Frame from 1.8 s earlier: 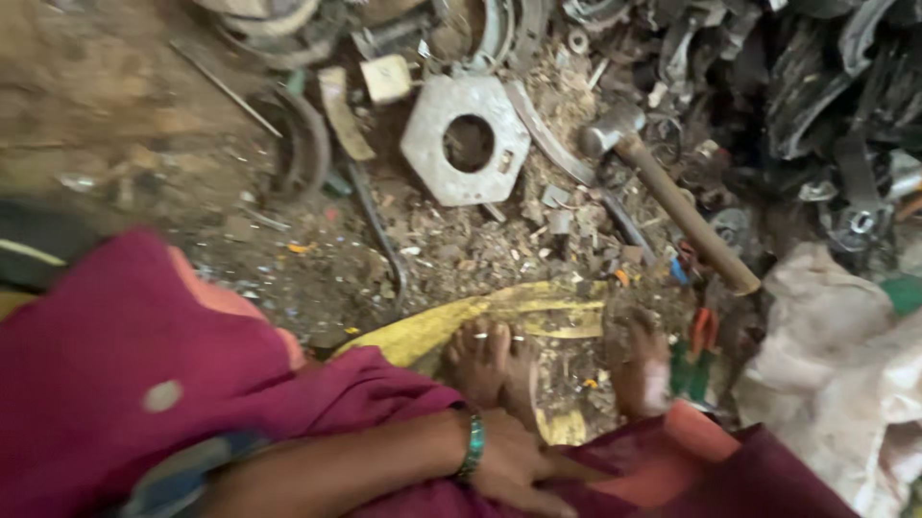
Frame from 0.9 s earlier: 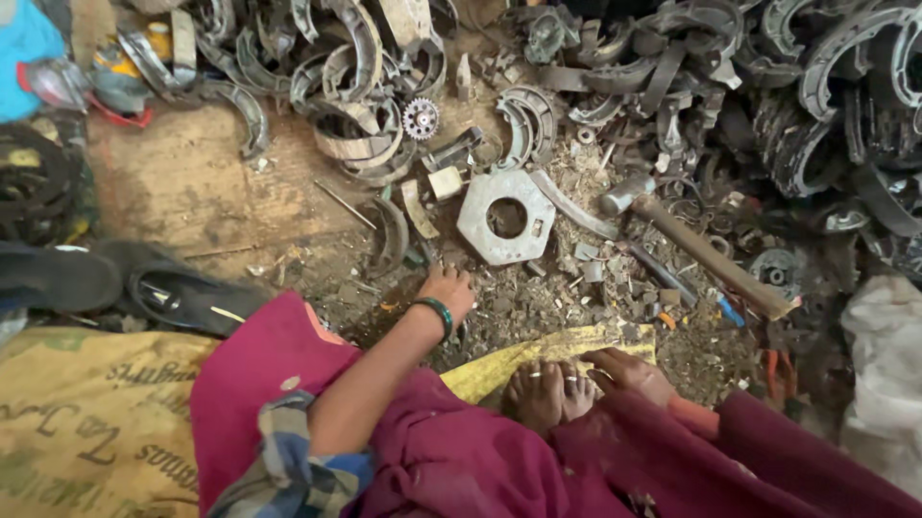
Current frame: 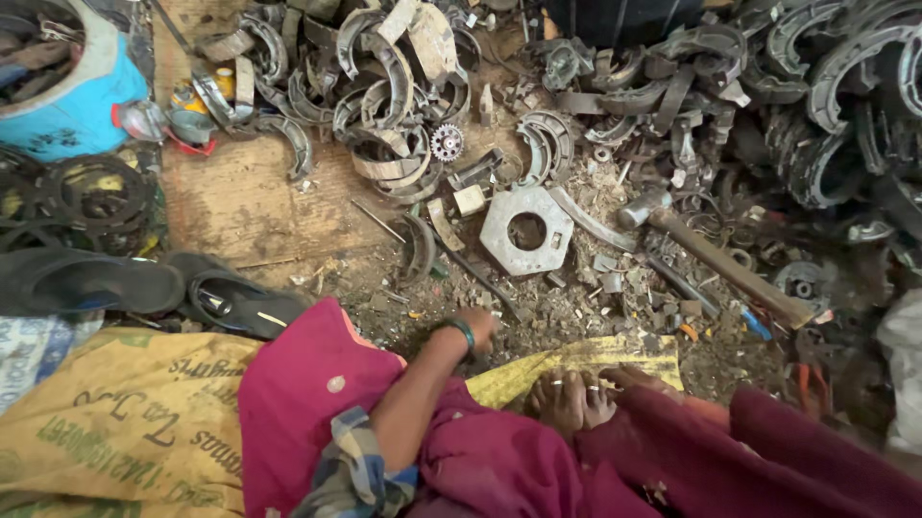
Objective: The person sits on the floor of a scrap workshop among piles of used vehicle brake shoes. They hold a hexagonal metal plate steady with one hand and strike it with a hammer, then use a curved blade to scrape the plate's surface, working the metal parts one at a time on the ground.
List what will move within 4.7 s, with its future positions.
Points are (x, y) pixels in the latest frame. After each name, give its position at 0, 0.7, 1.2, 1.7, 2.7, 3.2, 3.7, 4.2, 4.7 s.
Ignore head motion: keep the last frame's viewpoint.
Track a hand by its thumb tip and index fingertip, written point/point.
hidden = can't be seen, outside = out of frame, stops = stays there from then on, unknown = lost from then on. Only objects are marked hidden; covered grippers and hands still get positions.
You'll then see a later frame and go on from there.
hammer with wooden handle: (703, 253) (703, 253) (703, 253) (681, 250) (589, 248) (651, 217) (792, 135) (637, 218) (596, 250)
curved brake shoe with dark lining: (419, 249) (420, 229) (453, 208) (512, 217) (521, 223) (520, 227) (528, 228) (539, 235) (544, 238)
left hand: (500, 356)/(501, 339) (453, 246)/(413, 227) (476, 226)/(437, 198) (511, 259)/(502, 227) (497, 253)/(508, 239) (504, 254)/(506, 242) (518, 271)/(516, 244) (522, 269)/(523, 249) (521, 275)/(529, 253)
right hand: (594, 394)/(579, 367) (754, 404)/(731, 386) (751, 343)/(734, 331) (662, 254)/(687, 238) (562, 241)/(579, 242) (616, 222)/(607, 220) (732, 191)/(706, 174) (631, 234)/(621, 242) (579, 249)/(600, 239)

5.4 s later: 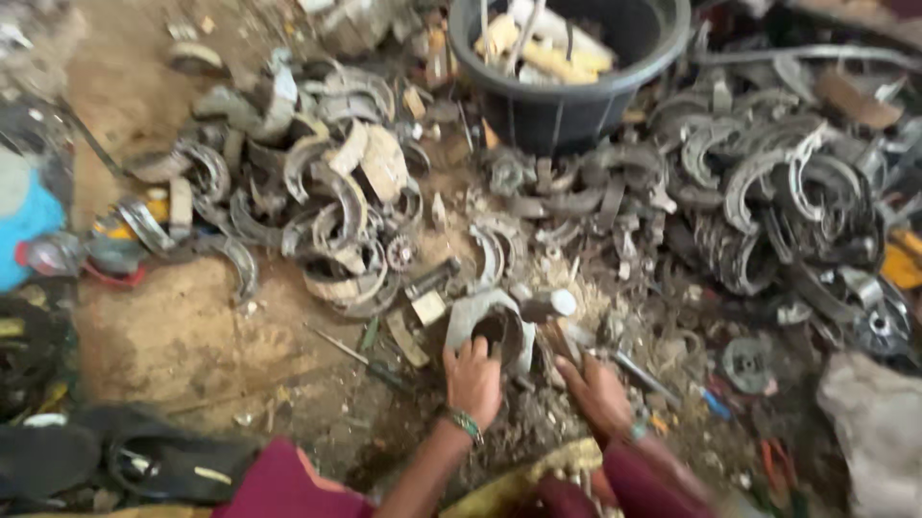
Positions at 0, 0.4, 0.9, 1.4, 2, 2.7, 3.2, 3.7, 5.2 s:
hammer with wooden handle: (568, 345) (804, 322) (665, 298) (577, 337) (559, 362) (580, 367) (807, 371) (780, 319) (831, 369)
left hand: (497, 366)/(498, 343) (508, 378)/(498, 346) (507, 375)/(499, 346) (496, 366)/(499, 354) (505, 360)/(506, 342) (510, 367)/(504, 338) (509, 378)/(504, 344) (517, 372)/(508, 339) (517, 374)/(509, 340)
right hand: (561, 358)/(570, 365) (781, 346)/(734, 314) (654, 321)/(635, 321) (565, 352)/(577, 362) (563, 359)/(572, 353) (571, 366)/(578, 374) (729, 356)/(710, 338) (732, 343)/(720, 329) (795, 378)/(772, 355)

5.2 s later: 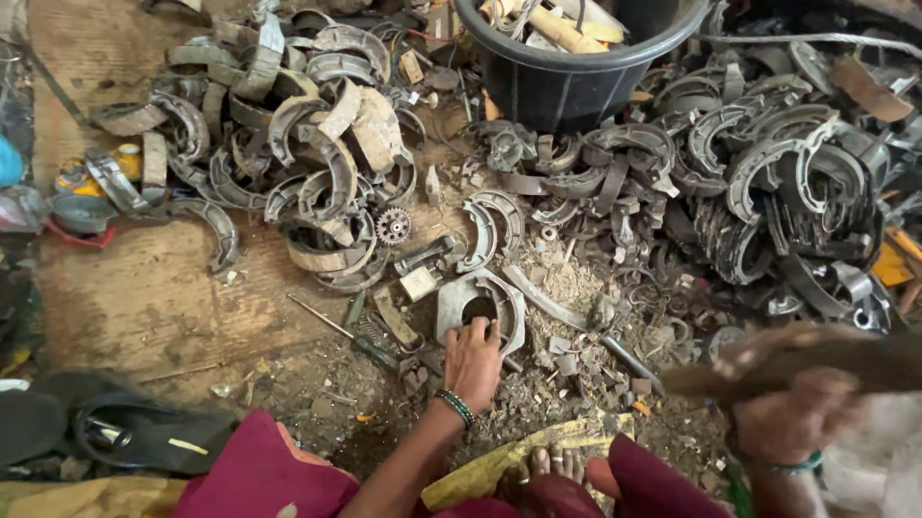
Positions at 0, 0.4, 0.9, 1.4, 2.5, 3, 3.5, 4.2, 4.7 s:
hammer with wooden handle: (821, 366) (576, 360) (742, 380) (777, 344) (568, 376) (823, 404) (753, 340) (770, 362) (584, 371)
right hand: (784, 373)/(763, 349) (568, 382)/(578, 362) (656, 366)/(656, 351) (732, 366)/(721, 356) (563, 384)/(573, 366) (749, 390)/(735, 354) (705, 366)/(688, 363) (709, 378)/(722, 344) (572, 389)/(588, 375)

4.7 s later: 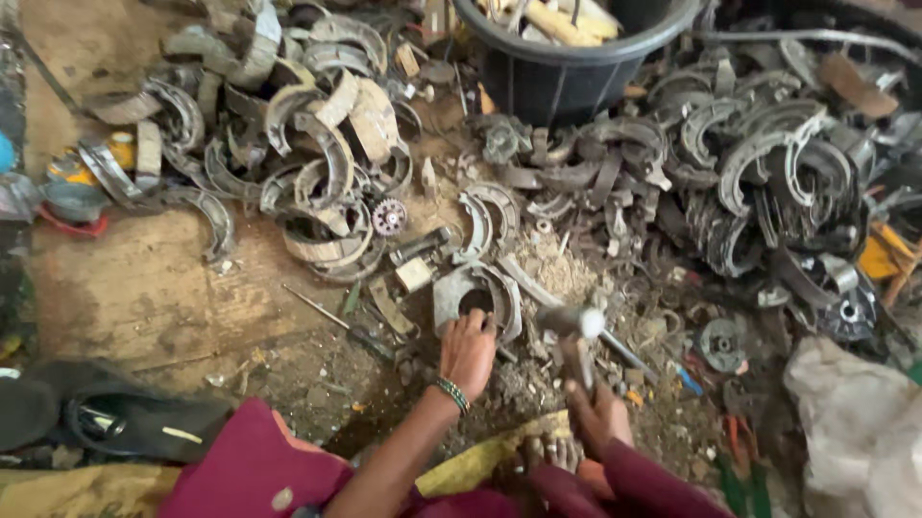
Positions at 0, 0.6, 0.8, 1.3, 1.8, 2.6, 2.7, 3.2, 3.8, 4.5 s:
hammer with wooden handle: (576, 363) (557, 365) (607, 348) (566, 368) (813, 392) (665, 351) (564, 344) (815, 368) (825, 353) (826, 360)
left hand: (493, 329)/(496, 312) (488, 331)/(491, 323) (491, 339)/(489, 343) (494, 337)/(493, 336) (492, 339)/(492, 338) (486, 350)/(490, 343) (487, 347)/(489, 348) (491, 342)/(491, 345) (485, 349)/(489, 345) (482, 358)/(486, 354)
right hand: (565, 380)/(581, 366) (550, 379)/(565, 358) (607, 371)/(604, 368) (564, 370)/(578, 356) (772, 394)/(770, 349) (613, 348)/(629, 325) (559, 357)/(578, 343) (781, 366)/(756, 343) (835, 371)/(807, 343) (812, 363)/(787, 354)

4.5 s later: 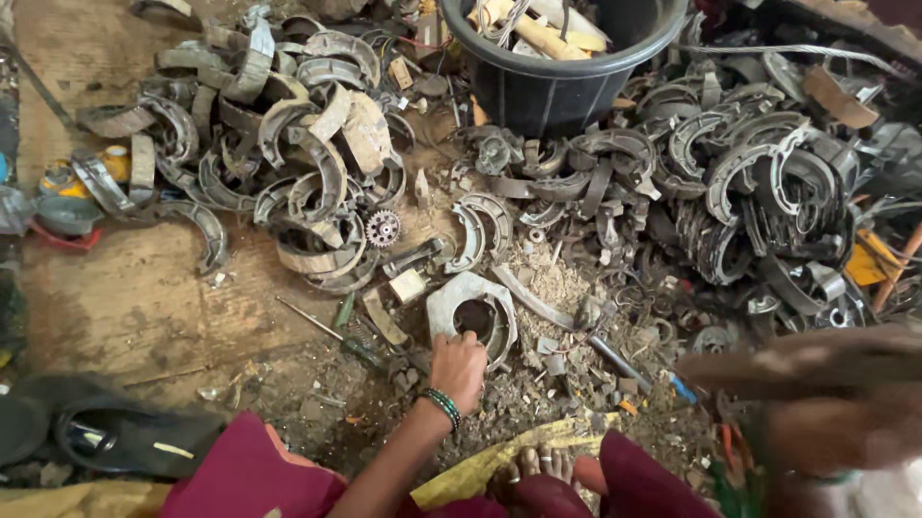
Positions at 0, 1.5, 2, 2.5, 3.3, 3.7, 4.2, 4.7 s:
hammer with wooden handle: (814, 368) (559, 399) (561, 398) (559, 398) (558, 352) (804, 370) (619, 330) (546, 351)
curved brake shoe with dark lining: (501, 322) (475, 345) (498, 321) (497, 320) (502, 314) (497, 320) (502, 321) (495, 327)
left hand: (476, 367)/(480, 364) (479, 301)/(466, 303) (501, 364)/(485, 317) (473, 348)/(478, 327) (485, 342)/(486, 331) (486, 361)/(485, 340) (489, 355)/(488, 350) (485, 350)/(483, 346)
right hand: (800, 371)/(776, 362) (546, 407)/(559, 389) (546, 406)/(552, 398) (540, 418)/(551, 409) (592, 344)/(608, 334) (751, 364)/(746, 338) (608, 353)/(603, 362) (564, 353)/(582, 341)

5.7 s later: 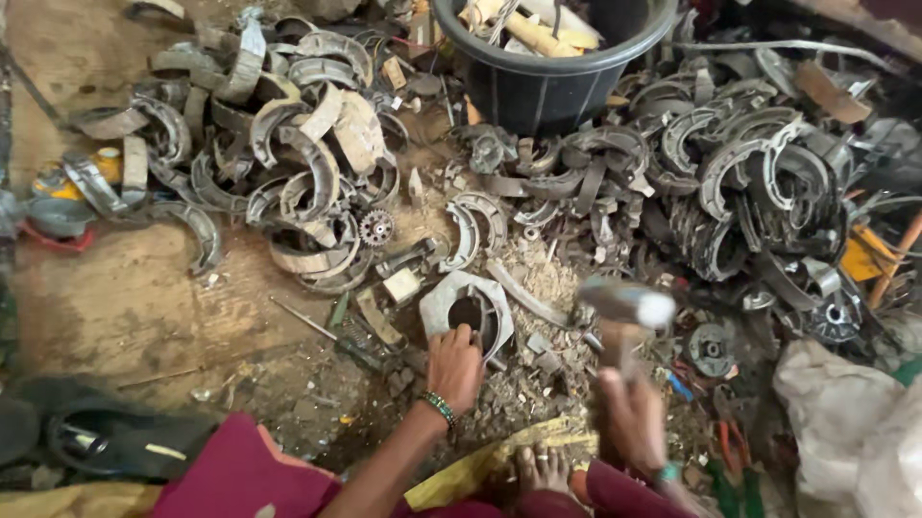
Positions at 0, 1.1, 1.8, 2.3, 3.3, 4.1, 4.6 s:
hammer with wooden handle: (619, 345) (735, 394) (789, 411) (710, 342) (771, 415) (606, 371) (809, 399)
right hand: (608, 370)/(607, 362) (625, 375)/(620, 361) (690, 396)/(690, 365) (682, 378)/(677, 362) (658, 373)/(659, 346) (579, 370)/(590, 360) (766, 403)/(764, 361)

